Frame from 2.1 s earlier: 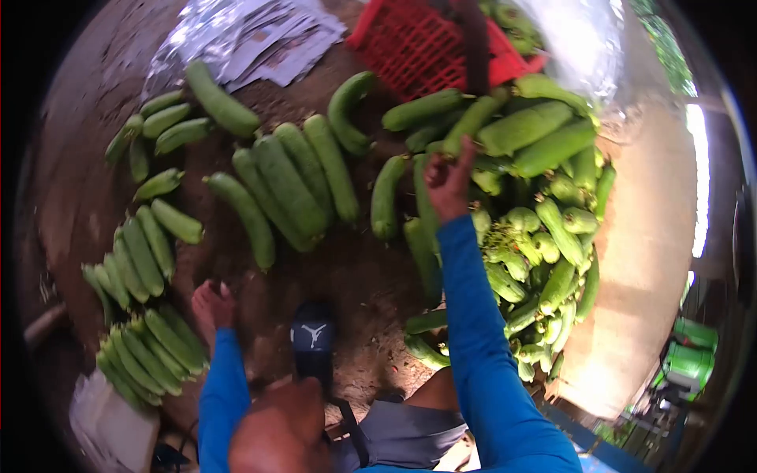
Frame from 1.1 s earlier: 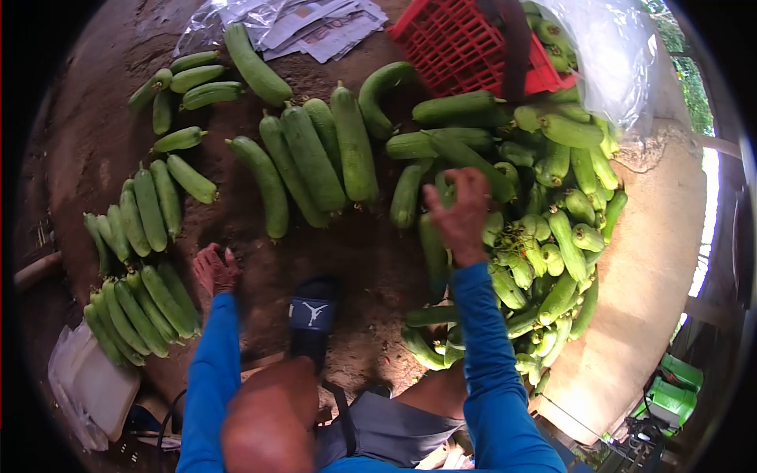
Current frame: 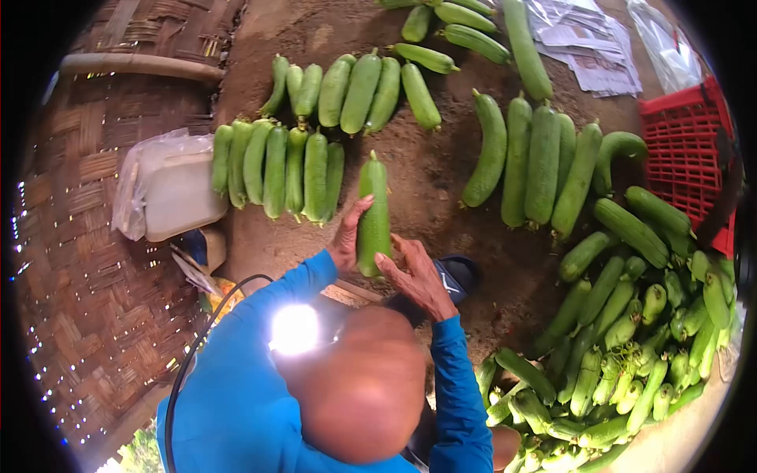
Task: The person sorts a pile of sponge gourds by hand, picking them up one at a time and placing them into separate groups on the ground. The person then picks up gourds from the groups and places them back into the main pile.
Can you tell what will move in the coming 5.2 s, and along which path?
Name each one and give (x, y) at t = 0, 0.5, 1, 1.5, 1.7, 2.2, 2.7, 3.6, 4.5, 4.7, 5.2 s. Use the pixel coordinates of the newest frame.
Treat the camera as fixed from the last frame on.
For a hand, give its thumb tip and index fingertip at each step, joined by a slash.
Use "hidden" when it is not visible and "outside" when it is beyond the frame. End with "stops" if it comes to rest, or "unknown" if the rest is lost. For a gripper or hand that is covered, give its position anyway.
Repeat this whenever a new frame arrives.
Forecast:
medium straight sponge gourd: (374, 215) (295, 162) (296, 169) stops
thick pale sponge gourd: (630, 232) (630, 232) (630, 232) (637, 234) (642, 218) (576, 173) stops
short slightly bent sponge gourd: (584, 255) (584, 255) (584, 255) (584, 255) (584, 255) (584, 255) (595, 241) (312, 206) (338, 78) (341, 78) (339, 85)
left hand: (364, 194)/(381, 203) (296, 169)/(270, 160) (424, 198)/(427, 190) (447, 195)/(446, 193) (443, 185)/(440, 185) (444, 187)/(437, 187) (447, 185)/(441, 189) (299, 208)/(312, 205) (345, 87)/(328, 78) (346, 89)/(328, 79) (481, 312)/(487, 302)
right hand: (381, 259)/(398, 233) (493, 257)/(490, 250) (637, 247)/(654, 233) (639, 257)/(657, 237) (638, 252)/(651, 248) (583, 188)/(597, 200) (574, 251)/(591, 257) (437, 313)/(441, 291) (515, 379)/(522, 366) (512, 392)/(513, 391) (589, 256)/(598, 246)

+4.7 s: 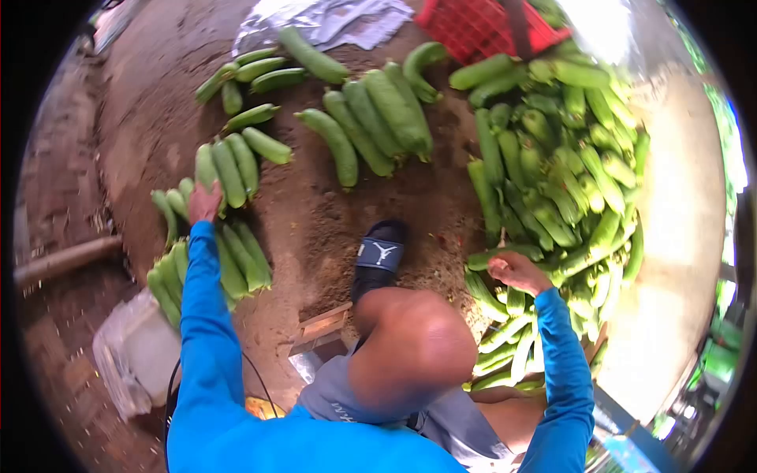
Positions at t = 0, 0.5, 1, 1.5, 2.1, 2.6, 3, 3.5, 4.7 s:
hook-shaped sponge gourd: (415, 66) (415, 66) (420, 62) (445, 107) (201, 289) (200, 267) stops
medium green sponge gourd: (479, 72) (479, 72) (479, 72) (479, 72) (479, 72) (479, 72) (479, 72) (486, 69) (196, 270)
left hand: (215, 178)/(199, 181) (413, 238)/(412, 229) (400, 221)/(406, 235) (371, 150)/(402, 164) (183, 285)/(190, 278) (181, 270)/(179, 271) (276, 178)/(280, 176) (487, 87)/(474, 75) (200, 268)/(197, 262)
right hand: (493, 267)/(494, 267) (451, 141)/(453, 130) (424, 94)/(432, 82) (481, 125)/(467, 115) (341, 380)/(307, 339) (266, 341)/(315, 316) (519, 213)/(563, 215) (571, 191)/(593, 183) (329, 390)/(305, 351)

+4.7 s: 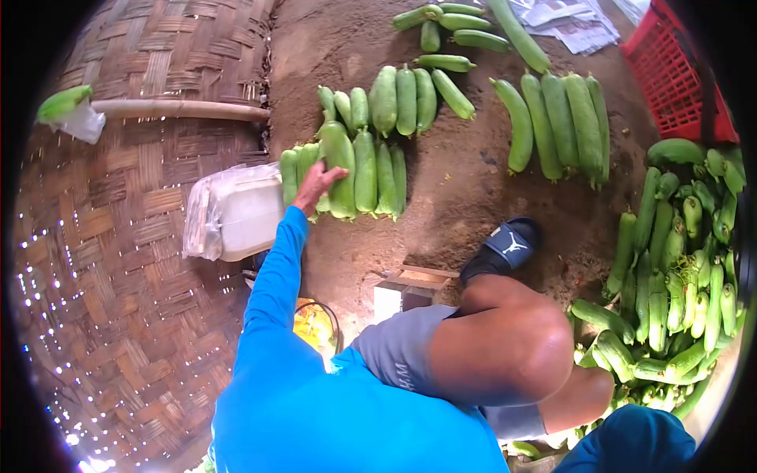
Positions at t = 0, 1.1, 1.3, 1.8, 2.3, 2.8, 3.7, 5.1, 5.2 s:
long ridged sponge gourd: (646, 210) (646, 210) (646, 210) (647, 215) (640, 220) (581, 214) (529, 116) (532, 110) (532, 110)
short stout sponge gourd: (666, 187) (666, 187) (666, 187) (666, 187) (666, 187) (666, 187) (666, 187) (465, 172) (425, 176)
left hand: (345, 168)/(342, 162) (310, 160)/(303, 158) (328, 124)/(326, 119) (583, 239)/(578, 240) (608, 229)/(604, 238) (591, 232)/(588, 231) (529, 118)/(520, 118) (478, 170)/(479, 175) (437, 174)/(431, 173)

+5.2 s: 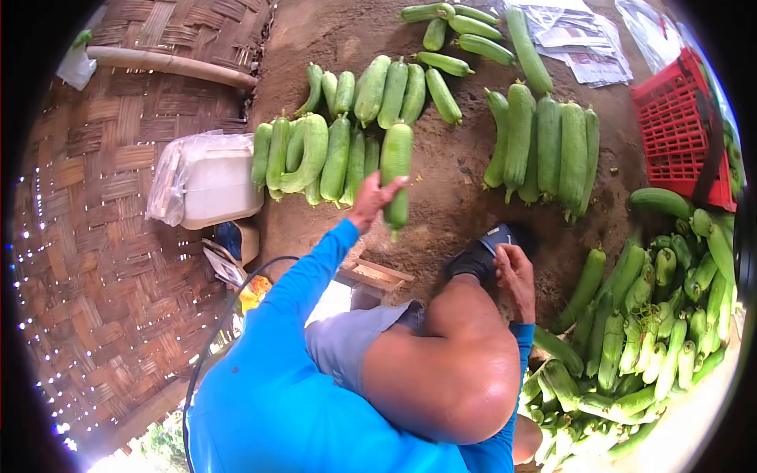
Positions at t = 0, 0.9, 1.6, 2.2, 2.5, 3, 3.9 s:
short stout sponge gourd: (396, 174) (398, 93) stops
thick green sponge gourd: (660, 202) (660, 202) (662, 201) (616, 200) (542, 176) (538, 143) (539, 143)
smooth tapered sponge gourd: (723, 254) (723, 254) (723, 254) (723, 254) (723, 254) (723, 254) (616, 158)
left hand: (406, 176)/(401, 173) (282, 154)/(274, 151) (569, 208)/(571, 206) (600, 190)/(594, 193) (548, 167)/(554, 180) (544, 143)/(531, 125) (503, 138)/(506, 140)
right hand: (500, 248)/(496, 249) (521, 254)/(519, 251) (663, 200)/(655, 203) (614, 212)/(611, 200) (555, 211)/(555, 205) (600, 245)/(594, 242) (612, 179)/(619, 189)

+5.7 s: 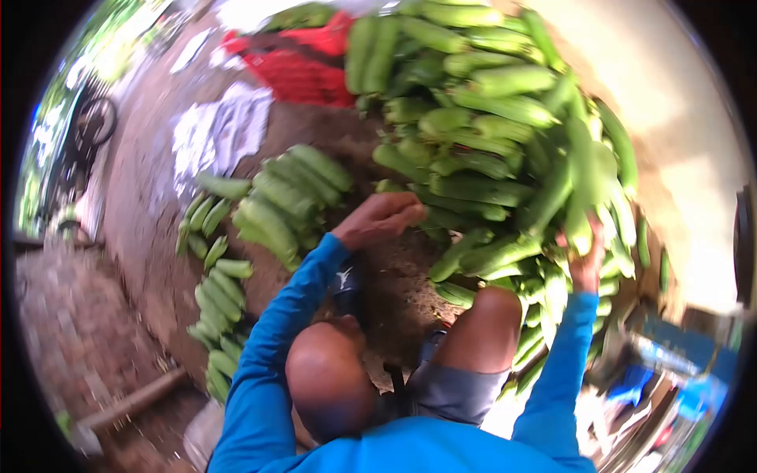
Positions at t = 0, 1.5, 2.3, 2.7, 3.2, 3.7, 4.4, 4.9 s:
very long pale sponge gourd: (580, 177) (210, 234) (258, 240) (330, 191) (328, 200) (398, 186) (543, 376) (475, 431)
long gently curved sponge gourd: (224, 186) (224, 186) (224, 186) (224, 185) (218, 186) (201, 178) (517, 432) (494, 446)
left hand: (420, 208)/(418, 216) (207, 225)/(218, 226) (249, 258)/(261, 254) (222, 184)/(226, 198) (245, 189)/(240, 178) (222, 188)/(210, 176) (547, 401)/(541, 391) (472, 443)/(486, 423)
right hand: (579, 224)/(579, 208) (361, 207)/(360, 207) (279, 249)/(287, 235) (298, 194)/(312, 191) (320, 194)/(332, 191) (414, 199)/(410, 183) (497, 421)/(502, 417) (477, 429)/(478, 418)

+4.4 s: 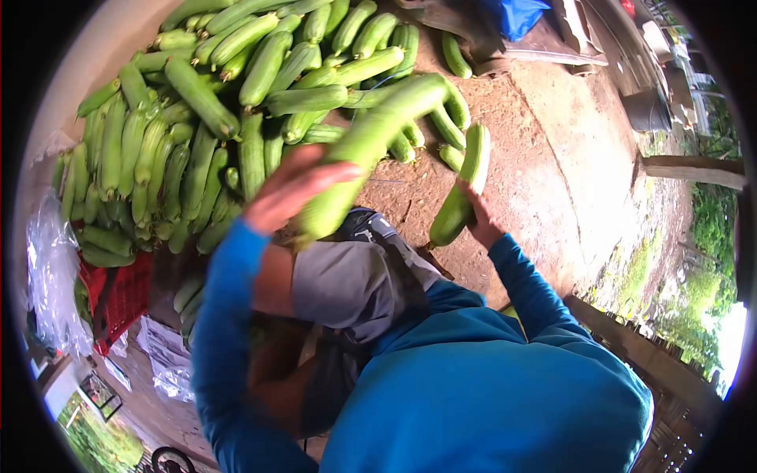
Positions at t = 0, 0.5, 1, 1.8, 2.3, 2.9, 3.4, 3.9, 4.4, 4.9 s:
very long pale sponge gourd: (369, 144) (484, 212) (487, 205) (465, 195) (465, 195) (465, 195) (465, 195) (465, 195) hidden hidden
long gently curved sponge gourd: (464, 187) (494, 208) (502, 205) (492, 186) (485, 181) (485, 181) (485, 181) (485, 181) hidden hidden
small stubby sponge gourd: (453, 157) (453, 157) (453, 157) (453, 157) (451, 155) (289, 122) (185, 195) (166, 294) (181, 361) (232, 405)
small slender sponge gourd: hidden (407, 122) (407, 122) (407, 122) (407, 122) (407, 122) (400, 113) (366, 135) (167, 348) (223, 402)
left hand: (347, 175)/(353, 169) (485, 228)/(474, 199) (478, 227)/(474, 201) (447, 151)/(447, 140) (302, 141)/(309, 138) (285, 129)/(288, 130) (189, 202)/(188, 194) (168, 307)/(171, 296) (186, 370)/(172, 345) (229, 413)/(226, 400)
right hand: (459, 195)/(459, 186) (481, 209)/(468, 203) (477, 223)/(481, 208) (478, 181)/(491, 174) (452, 169)/(469, 154) (320, 150)/(310, 139) (395, 120)/(416, 115) (381, 126)/(368, 131) (178, 334)/(171, 318) (199, 323)/(202, 314)

